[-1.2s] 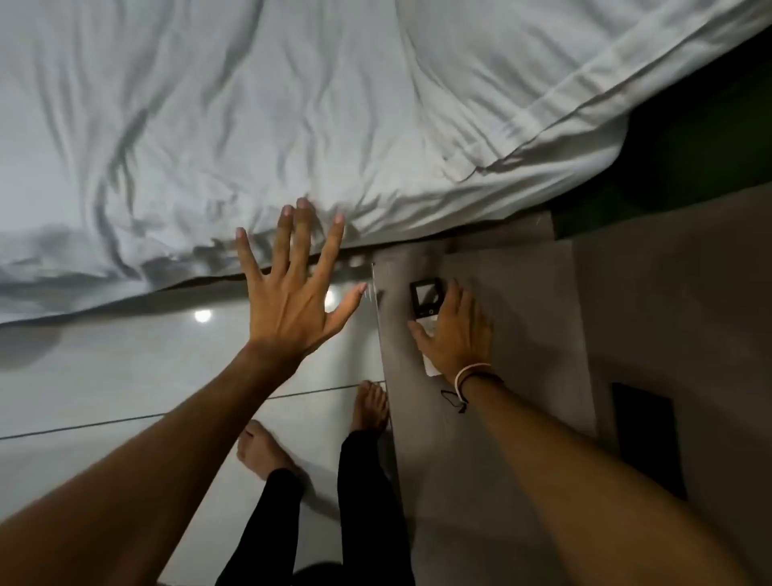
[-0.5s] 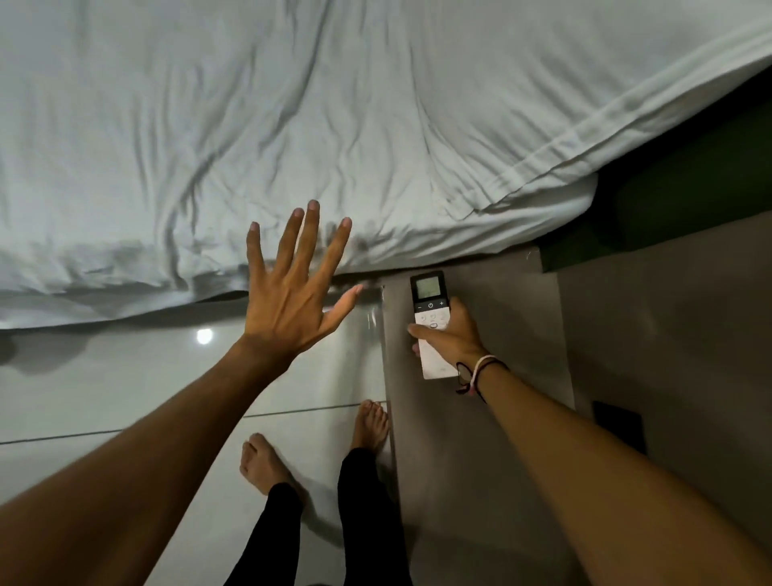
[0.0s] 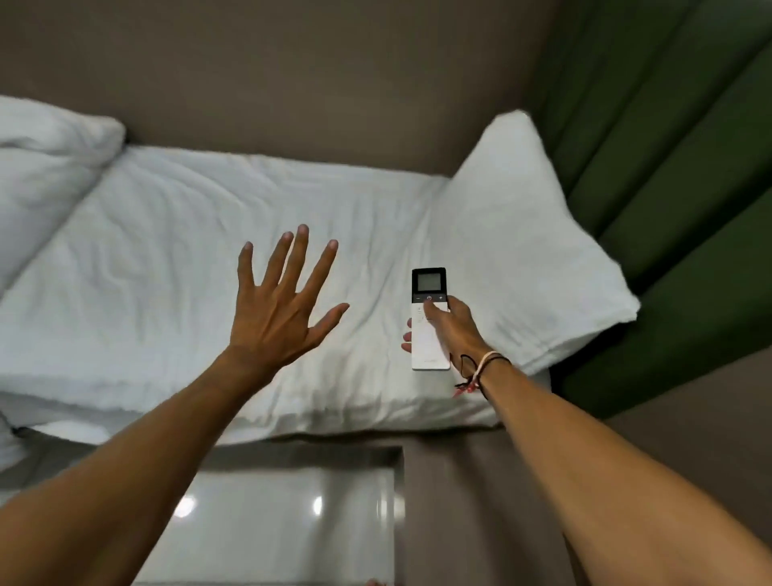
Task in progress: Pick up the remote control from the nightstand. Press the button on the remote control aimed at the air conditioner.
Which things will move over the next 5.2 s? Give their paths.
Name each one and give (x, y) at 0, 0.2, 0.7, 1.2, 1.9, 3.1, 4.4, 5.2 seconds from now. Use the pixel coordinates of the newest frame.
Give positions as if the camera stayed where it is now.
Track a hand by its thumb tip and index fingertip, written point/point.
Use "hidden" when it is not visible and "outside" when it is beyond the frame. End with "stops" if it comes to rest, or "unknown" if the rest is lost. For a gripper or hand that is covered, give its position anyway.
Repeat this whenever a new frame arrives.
white remote control with black display: (429, 319) (390, 220) outside hidden hidden hidden hidden hidden
left hand: (340, 298)/(324, 239) (271, 206)/(238, 121) unknown
right hand: (423, 302)/(419, 308) (383, 197)/(377, 206) outside unknown

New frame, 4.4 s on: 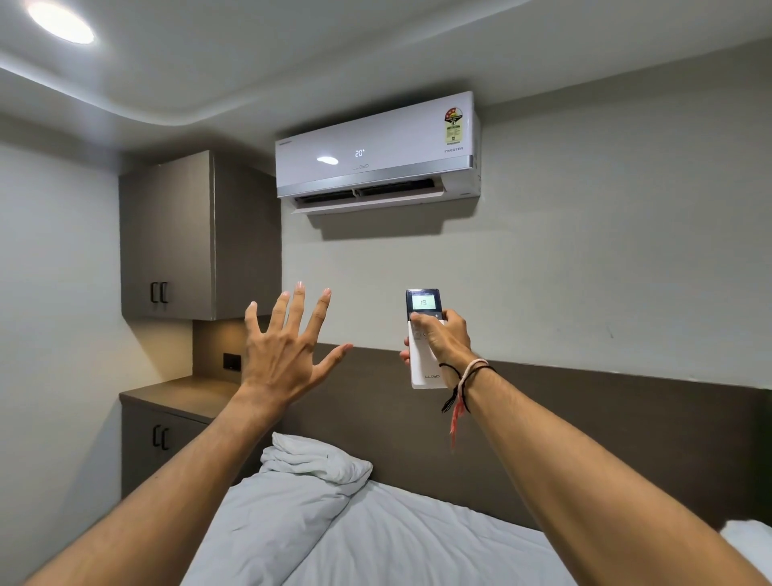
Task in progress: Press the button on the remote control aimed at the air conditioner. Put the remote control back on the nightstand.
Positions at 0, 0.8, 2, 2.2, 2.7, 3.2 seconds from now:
white remote control with black display: (426, 338) (435, 340) (640, 494) outside outside outside
left hand: (348, 345)/(323, 299) (350, 344)/(325, 299) (556, 475)/(526, 423) (614, 568)/(577, 503) outside outside
right hand: (411, 320)/(422, 319) (406, 314)/(432, 319) (605, 468)/(632, 466) (668, 573)/(700, 573) outside outside

